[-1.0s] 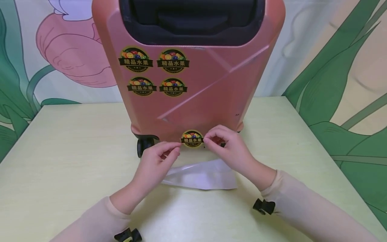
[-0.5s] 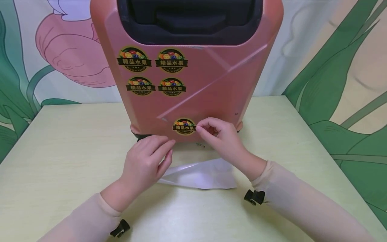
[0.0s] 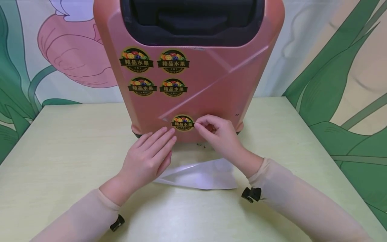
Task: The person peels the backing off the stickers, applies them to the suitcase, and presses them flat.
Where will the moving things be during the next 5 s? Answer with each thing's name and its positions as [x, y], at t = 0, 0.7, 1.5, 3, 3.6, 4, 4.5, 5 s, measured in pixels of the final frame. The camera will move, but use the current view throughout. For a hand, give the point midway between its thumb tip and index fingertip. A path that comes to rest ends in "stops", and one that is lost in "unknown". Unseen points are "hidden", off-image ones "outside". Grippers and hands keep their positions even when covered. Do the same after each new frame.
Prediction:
right hand: [195, 126] [194, 124] [193, 124] [193, 123] [193, 123] [194, 121] [194, 121] [199, 112]

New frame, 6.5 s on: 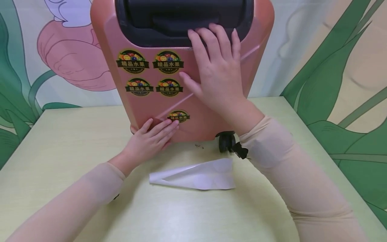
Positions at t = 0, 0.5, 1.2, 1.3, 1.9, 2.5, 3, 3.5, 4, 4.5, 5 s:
left hand: [178, 132] [181, 126] [182, 133] [182, 133] [187, 126] [186, 137] [190, 125] [186, 124] [185, 131] [183, 125] [173, 134]

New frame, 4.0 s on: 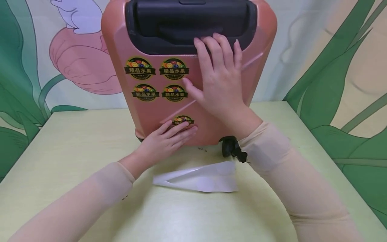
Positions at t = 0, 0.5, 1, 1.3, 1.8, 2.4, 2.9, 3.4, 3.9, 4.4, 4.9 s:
white sticker backing sheet: [198, 178] [198, 178] [198, 178] [198, 178] [198, 178] [199, 176] [198, 171] [197, 180] [199, 189] [201, 191] [203, 188]
left hand: [189, 135] [187, 129] [176, 138] [171, 149] [188, 168] [193, 181] [190, 178] [198, 174] [203, 174] [205, 175] [206, 172]

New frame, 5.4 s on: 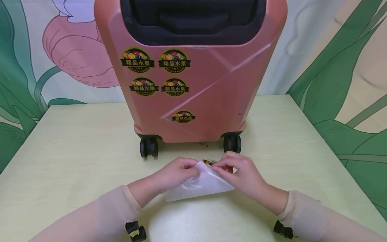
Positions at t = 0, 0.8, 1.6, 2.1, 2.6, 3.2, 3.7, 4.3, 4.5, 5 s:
round fruit sticker: [209, 163] hidden [215, 143] [207, 140] [207, 139] [206, 130] [202, 123] [228, 95] [234, 88] [218, 106]
left hand: [202, 168] [195, 158] [209, 151] [199, 143] [198, 139] [196, 131] [191, 123] [193, 126] [198, 124] [195, 122]
right hand: [211, 167] [217, 158] [210, 154] [218, 139] [217, 141] [216, 135] [215, 129] [238, 101] [245, 94] [231, 107]

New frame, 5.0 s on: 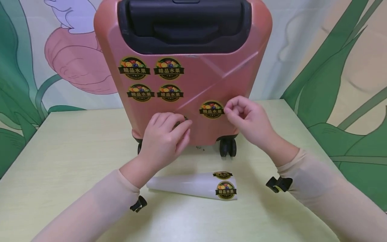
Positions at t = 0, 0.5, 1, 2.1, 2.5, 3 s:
round fruit sticker: [212, 110] [199, 111] stops
left hand: [190, 126] [182, 128] [185, 129] [184, 121] [184, 118] [181, 79]
right hand: [224, 111] [210, 115] [210, 115] [210, 114] [212, 113] [209, 129]

